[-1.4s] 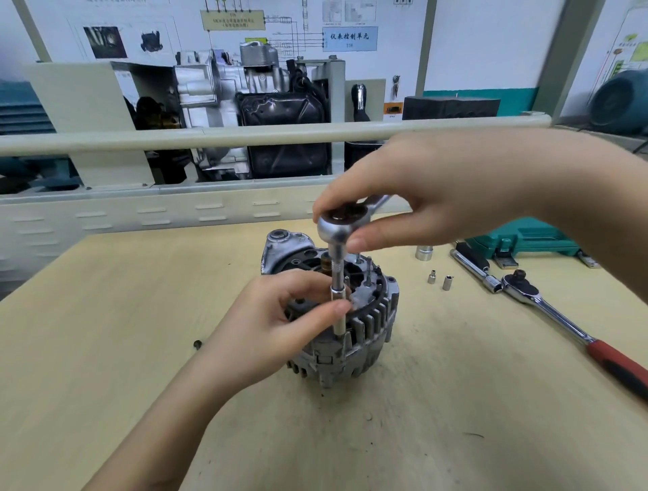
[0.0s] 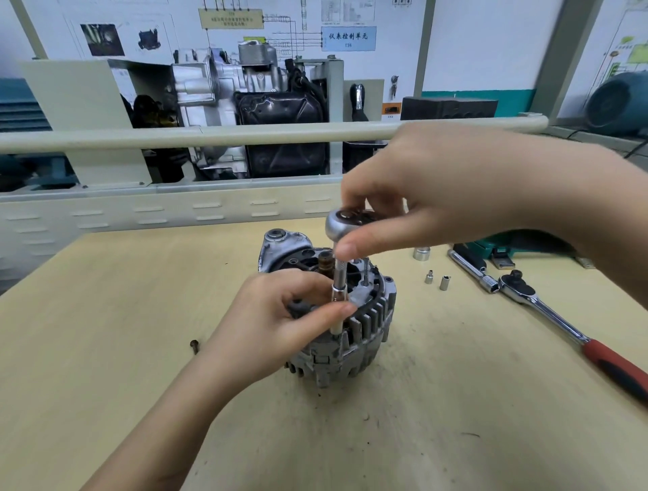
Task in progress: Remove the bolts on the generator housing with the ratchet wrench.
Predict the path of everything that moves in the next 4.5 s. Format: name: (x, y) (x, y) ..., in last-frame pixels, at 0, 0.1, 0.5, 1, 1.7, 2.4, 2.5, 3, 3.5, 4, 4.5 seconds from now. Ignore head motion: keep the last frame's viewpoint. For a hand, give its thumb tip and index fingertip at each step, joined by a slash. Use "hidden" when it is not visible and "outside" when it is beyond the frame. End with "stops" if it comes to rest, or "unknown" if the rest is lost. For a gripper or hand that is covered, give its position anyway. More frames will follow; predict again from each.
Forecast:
ratchet wrench with extension and socket: (344, 225) (342, 228) (346, 225) (340, 228) (335, 235) (341, 232) (344, 232) (345, 224) (345, 223) (341, 228) (343, 228)
left hand: (359, 309)/(350, 310) (362, 312)/(350, 312) (355, 305)/(353, 313) (350, 304)/(364, 306) (352, 308)/(358, 316) (357, 307)/(343, 324) (360, 308)/(342, 316) (358, 309)/(347, 316) (361, 308)/(350, 317) (355, 315)/(355, 299) (354, 309)/(364, 302)
right hand: (334, 260)/(347, 236) (332, 260)/(340, 241) (341, 245)/(324, 240) (321, 240)/(328, 241) (329, 264)/(324, 239) (326, 263)/(326, 242) (326, 241)/(315, 234) (338, 257)/(342, 236) (339, 253)/(346, 235) (335, 242)/(314, 237) (336, 242)/(321, 238)

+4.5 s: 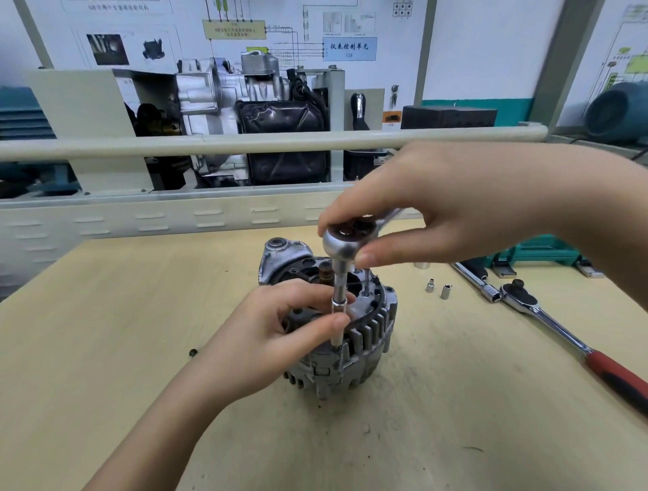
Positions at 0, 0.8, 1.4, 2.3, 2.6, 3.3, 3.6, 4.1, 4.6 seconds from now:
left hand: (355, 322)/(365, 314) (357, 316)/(347, 331) (358, 313)/(347, 312) (351, 314)/(363, 303) (353, 314)/(354, 311) (357, 311)/(347, 328) (357, 316)/(345, 318) (361, 318)/(349, 321) (364, 320)/(342, 329)
right hand: (337, 255)/(322, 250) (321, 262)/(322, 249) (320, 269)/(332, 245) (331, 260)/(341, 251) (326, 267)/(332, 246) (332, 273)/(330, 243) (328, 257)/(312, 246) (318, 260)/(333, 250) (336, 268)/(340, 249)

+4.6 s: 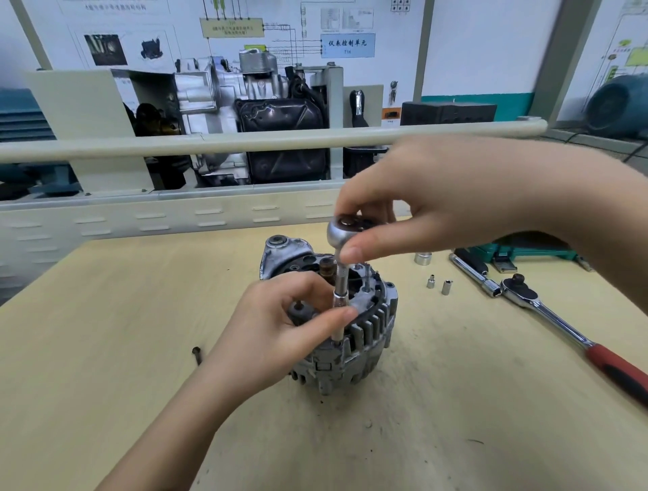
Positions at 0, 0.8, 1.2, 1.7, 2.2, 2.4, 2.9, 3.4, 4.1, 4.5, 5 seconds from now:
left hand: (365, 315)/(343, 324) (350, 316)/(361, 314) (357, 315)/(343, 329) (361, 319)/(331, 332) (364, 322)/(343, 340) (358, 314)/(349, 327) (358, 309)/(348, 308) (347, 307)/(348, 311) (360, 316)/(340, 319) (356, 315)/(357, 309) (363, 314)/(360, 311)
right hand: (336, 263)/(340, 245) (322, 253)/(330, 245) (317, 262)/(350, 250) (316, 277)/(342, 249) (316, 274)/(338, 254) (323, 268)/(341, 254) (317, 265)/(347, 247) (296, 260)/(323, 247) (305, 289)/(330, 257) (319, 249)/(330, 251) (334, 265)/(331, 247)

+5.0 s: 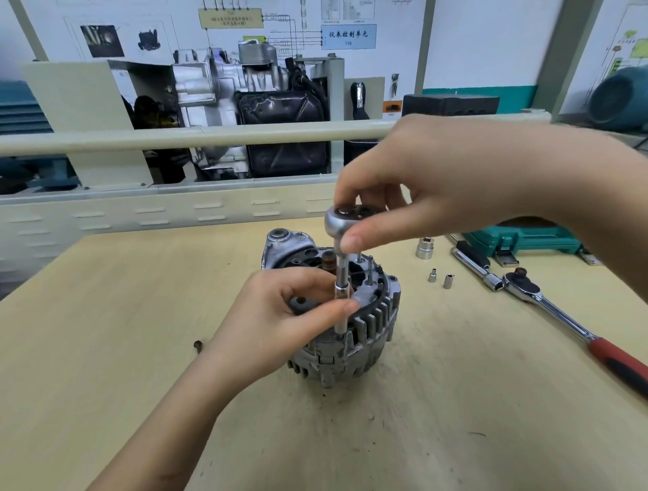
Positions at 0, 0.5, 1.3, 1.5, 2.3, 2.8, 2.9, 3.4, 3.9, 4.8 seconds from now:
left hand: (367, 306)/(364, 303) (366, 312)/(359, 306) (364, 307)/(354, 312) (351, 302)/(366, 298) (370, 306)/(344, 310) (363, 302)/(350, 311) (365, 303)/(343, 312) (362, 304)/(351, 314) (361, 304)/(356, 307) (370, 302)/(344, 310)
right hand: (340, 256)/(334, 239) (333, 259)/(328, 244) (330, 266)/(331, 248) (332, 242)/(329, 246) (325, 260)/(327, 237) (327, 247)/(316, 236) (328, 249)/(333, 232) (329, 251)/(322, 235) (325, 245)/(323, 233) (316, 252)/(336, 236)

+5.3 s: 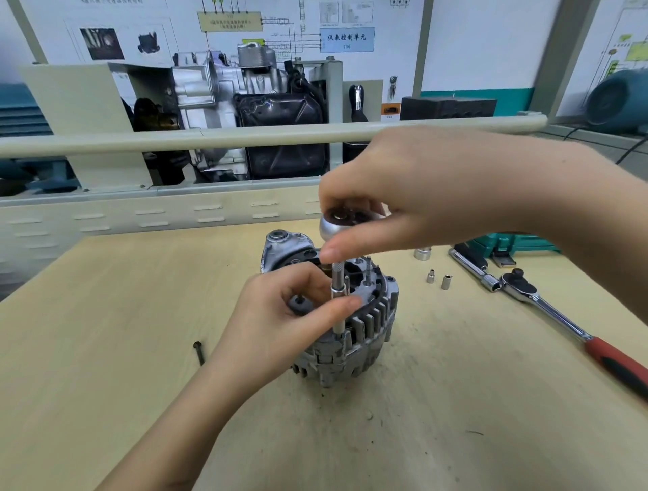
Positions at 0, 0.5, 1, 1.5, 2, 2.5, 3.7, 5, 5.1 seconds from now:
left hand: (374, 302)/(337, 312) (364, 300)/(340, 315) (366, 306)/(352, 309) (356, 299)/(358, 306) (356, 298)/(367, 303) (355, 296)/(356, 307) (352, 306)/(362, 304) (356, 305)/(349, 312) (361, 304)/(342, 314)
right hand: (314, 259)/(339, 233) (317, 254)/(344, 232) (303, 255)/(325, 237) (316, 247)/(317, 234) (304, 244)/(316, 235) (300, 242)/(316, 234) (336, 241)/(304, 236) (325, 244)/(326, 231) (323, 245)/(333, 231)

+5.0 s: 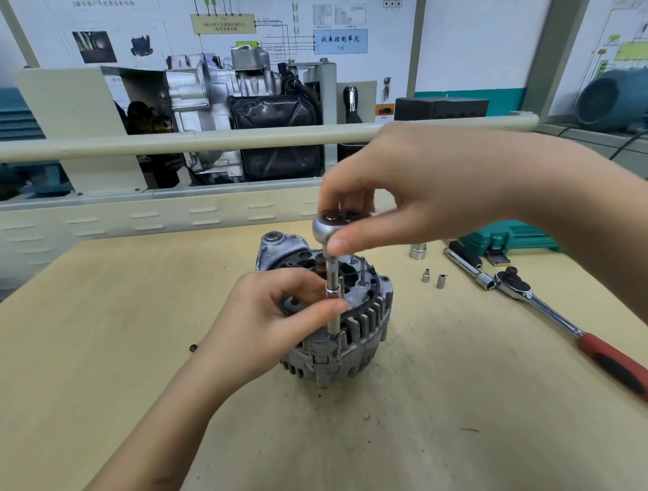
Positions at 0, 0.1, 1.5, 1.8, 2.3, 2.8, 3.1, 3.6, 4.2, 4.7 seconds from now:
ratchet wrench with extension and socket: (333, 226) (334, 224) (336, 225) (338, 225) (335, 225) (334, 228) (334, 228) (336, 212) (349, 155) (367, 178)
left hand: (350, 305)/(343, 312) (355, 304)/(336, 314) (358, 306)/(353, 305) (355, 304)/(341, 316) (356, 312)/(352, 308) (347, 334)/(357, 317) (342, 338)/(348, 321) (343, 325)/(345, 314) (327, 291)/(333, 245) (268, 262)/(272, 258)
right hand: (317, 246)/(320, 232) (315, 247)/(326, 233) (316, 248)/(324, 237) (315, 250)/(335, 230) (306, 247)/(323, 235) (312, 251)/(324, 240) (301, 247)/(321, 239) (307, 230)/(326, 225) (330, 170)/(337, 163) (350, 182)/(349, 187)

